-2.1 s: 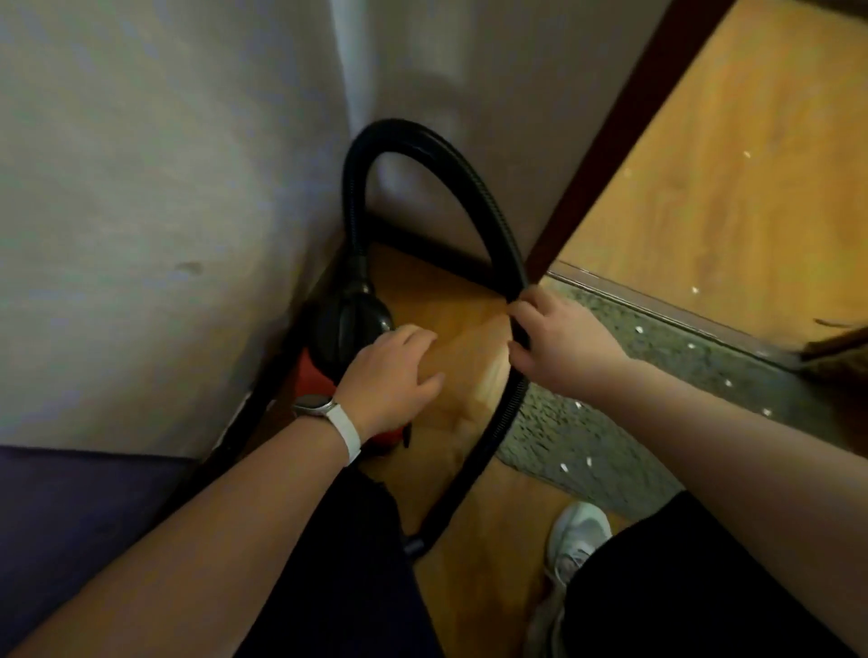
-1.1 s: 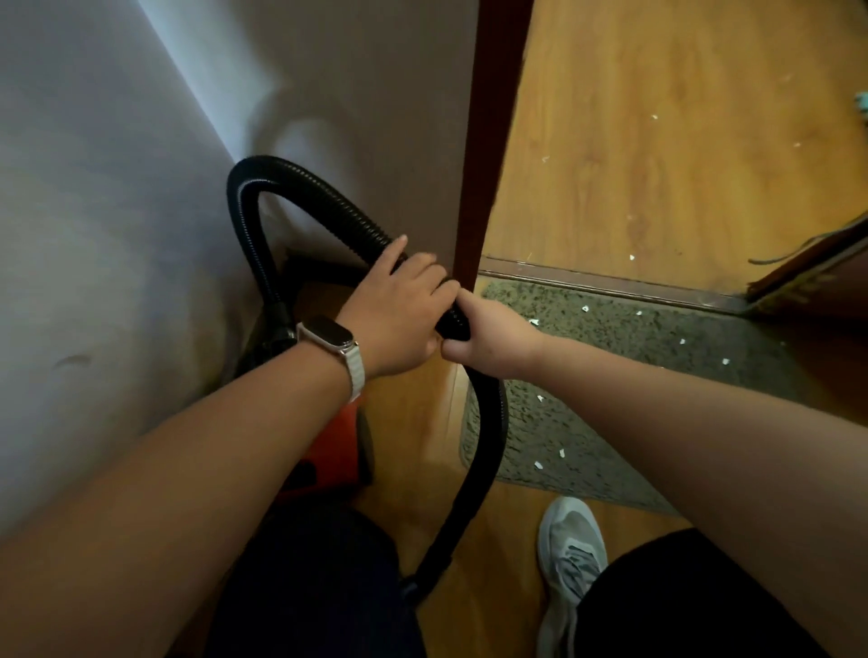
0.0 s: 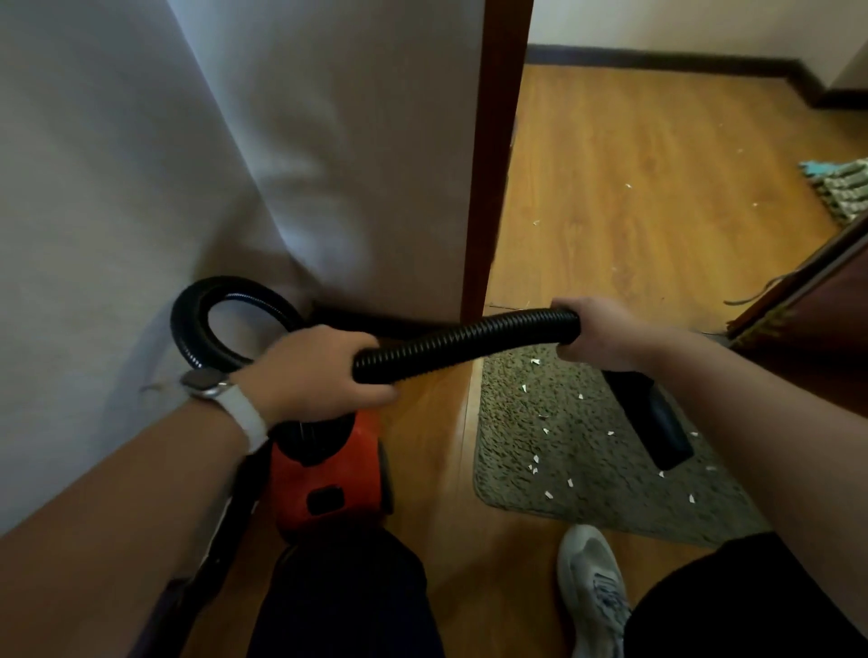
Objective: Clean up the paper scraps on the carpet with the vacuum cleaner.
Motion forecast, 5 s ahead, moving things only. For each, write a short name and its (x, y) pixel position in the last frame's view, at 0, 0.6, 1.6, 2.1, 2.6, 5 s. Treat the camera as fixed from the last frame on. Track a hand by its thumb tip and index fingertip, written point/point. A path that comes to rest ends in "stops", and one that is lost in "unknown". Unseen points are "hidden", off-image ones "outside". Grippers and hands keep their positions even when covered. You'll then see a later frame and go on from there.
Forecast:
black vacuum hose with floor nozzle: (648, 414) (573, 347) (641, 336) (646, 388) (639, 453) (761, 321)
left hand: (400, 392)/(373, 380) (527, 362)/(511, 353) (543, 481)/(529, 465) (602, 375)/(577, 362) (535, 303)/(520, 294) (648, 380)/(647, 384)
right hand: (564, 354)/(549, 334) (559, 331)/(579, 294) (677, 402)/(676, 382) (679, 426)/(675, 424) (683, 425)/(664, 407) (715, 381)/(695, 384)

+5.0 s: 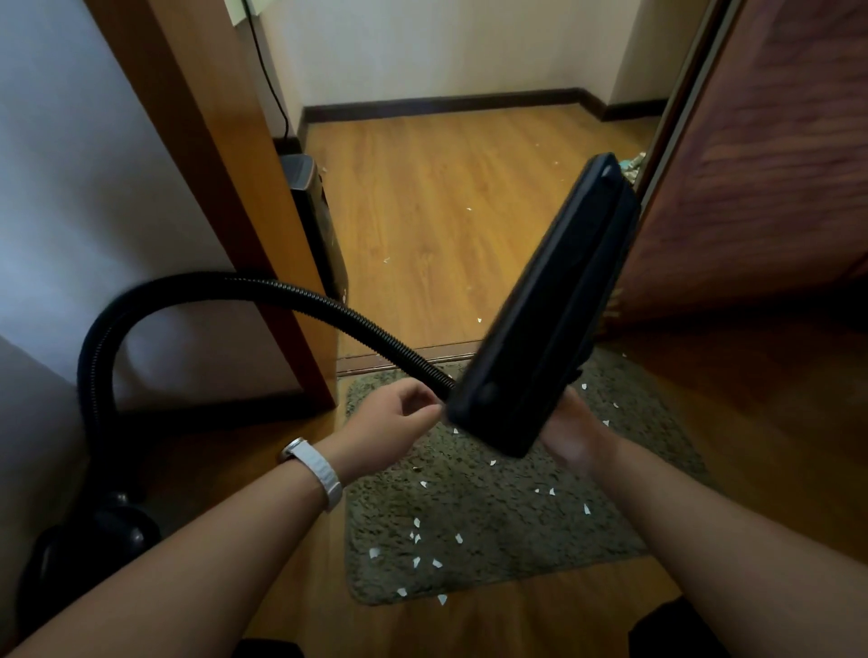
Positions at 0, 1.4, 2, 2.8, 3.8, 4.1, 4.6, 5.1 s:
black vacuum hose with floor nozzle: (545, 309) (499, 328) (454, 416) (430, 373) (446, 372) (438, 371) (262, 413) (143, 479)
left hand: (447, 409)/(446, 414) (442, 540)/(412, 496) (536, 640)/(493, 581) (474, 595)/(440, 536) (450, 393)/(433, 378) (447, 404)/(428, 376) (187, 531)/(186, 474) outside/(53, 626)
right hand: (489, 395)/(495, 399) (592, 417)/(581, 391) (554, 444)/(557, 427) (550, 423)/(551, 408) (510, 432)/(521, 415) (515, 440)/(521, 418) (367, 449)/(374, 426) (267, 489)/(267, 467)

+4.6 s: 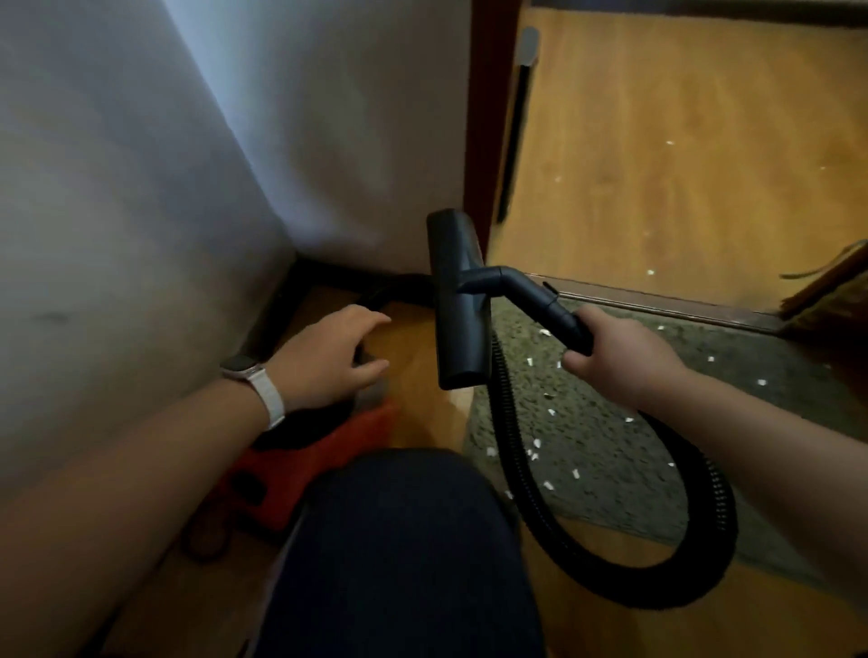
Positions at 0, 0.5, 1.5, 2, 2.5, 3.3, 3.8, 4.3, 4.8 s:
black vacuum hose with floor nozzle: (468, 285) (353, 308) (364, 321) (440, 306) (573, 259) (632, 299) (629, 306) (711, 326) (653, 354)
left hand: (388, 365)/(390, 317) (257, 492)/(267, 397) (258, 501)/(262, 416) (283, 444)/(273, 388) (478, 407)/(491, 384) (574, 460)/(547, 414) (564, 441)/(559, 413) (519, 450)/(522, 430) (538, 406)/(525, 386)
right hand: (563, 355)/(577, 334) (456, 356)/(460, 337) (461, 382)/(467, 363) (530, 382)/(539, 354) (649, 346)/(657, 320) (708, 380)/(709, 365) (710, 382)/(722, 373) (748, 410)/(773, 408) (713, 441)/(719, 443)

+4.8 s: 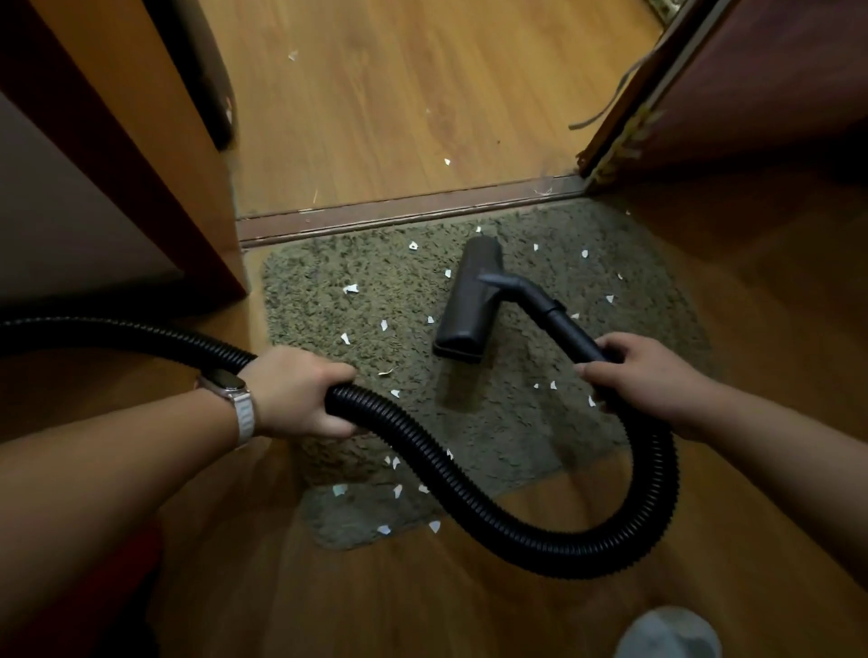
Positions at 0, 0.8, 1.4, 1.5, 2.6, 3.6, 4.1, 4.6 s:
black vacuum hose with floor nozzle: (480, 288) (394, 343) (375, 394) (367, 405) (412, 466) (401, 506) (449, 428) (423, 471)
left hand: (364, 428)/(342, 393) (372, 544)/(338, 487) (312, 506)/(296, 462) (302, 516)/(298, 461) (341, 594)/(326, 529) (356, 580)/(343, 520) (364, 568)/(347, 507) (357, 574)/(341, 511)
right hand: (575, 371)/(581, 367) (513, 408)/(524, 394) (508, 438)/(506, 420) (506, 443)/(504, 427) (555, 512)/(552, 488) (554, 526)/(551, 505) (584, 489)/(580, 461) (563, 508)/(559, 481)

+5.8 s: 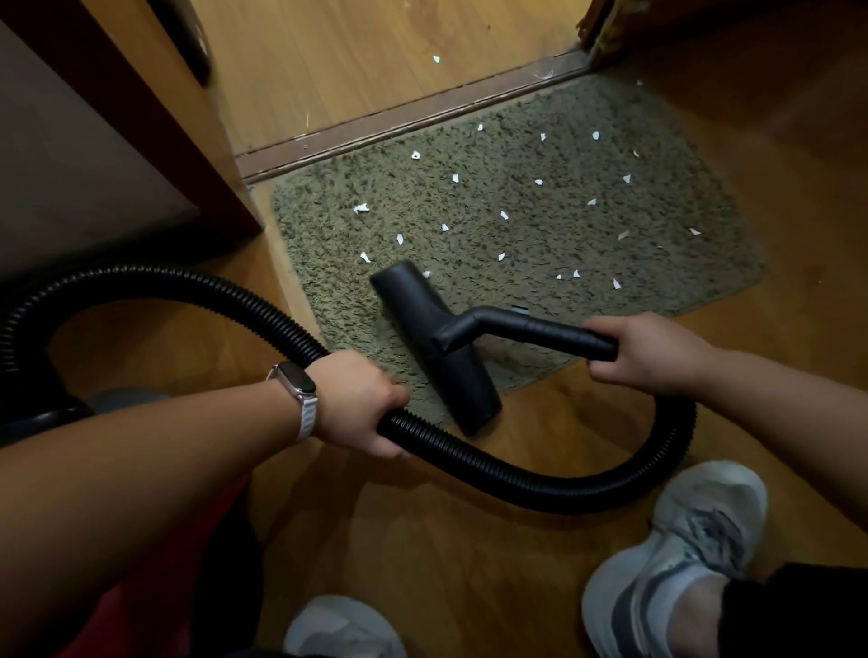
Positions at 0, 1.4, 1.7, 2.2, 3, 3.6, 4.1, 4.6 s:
black vacuum hose with floor nozzle: (441, 341) (448, 358) (476, 338) (439, 326) (386, 250) (356, 224) (364, 227) (348, 262)
left hand: (412, 449)/(390, 403) (413, 441)/(393, 397) (426, 427)/(399, 388) (409, 430)/(388, 386) (360, 370)/(330, 336) (335, 352)/(309, 321) (341, 358)/(314, 325) (344, 349)/(313, 321)
right hand: (589, 365)/(580, 342) (589, 377)/(572, 347) (618, 368)/(604, 342) (580, 361)/(569, 337) (534, 276)/(526, 257) (486, 251)/(482, 237) (495, 260)/(498, 249) (487, 259)/(491, 245)

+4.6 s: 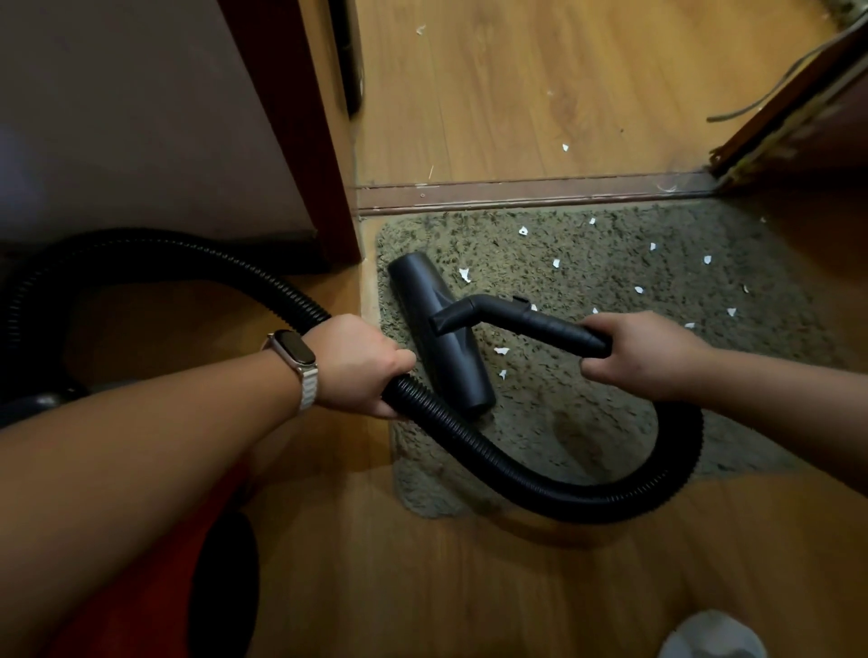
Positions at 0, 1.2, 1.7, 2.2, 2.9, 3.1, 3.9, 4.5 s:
black vacuum hose with floor nozzle: (443, 326) (491, 303) (534, 333) (494, 381) (498, 391) (526, 369) (516, 350) (568, 290)
left hand: (413, 410)/(392, 373) (505, 471)/(453, 457) (526, 465)/(471, 446) (528, 473)/(475, 447) (529, 481)/(480, 455) (536, 480)/(481, 453) (529, 470)/(479, 445) (543, 443)/(485, 421)
right hand: (583, 363)/(590, 351) (602, 323)/(608, 313) (661, 351)/(663, 340) (627, 375)/(625, 362) (635, 384)/(629, 371) (660, 371)/(654, 357) (647, 359)/(643, 346) (683, 336)/(679, 317)

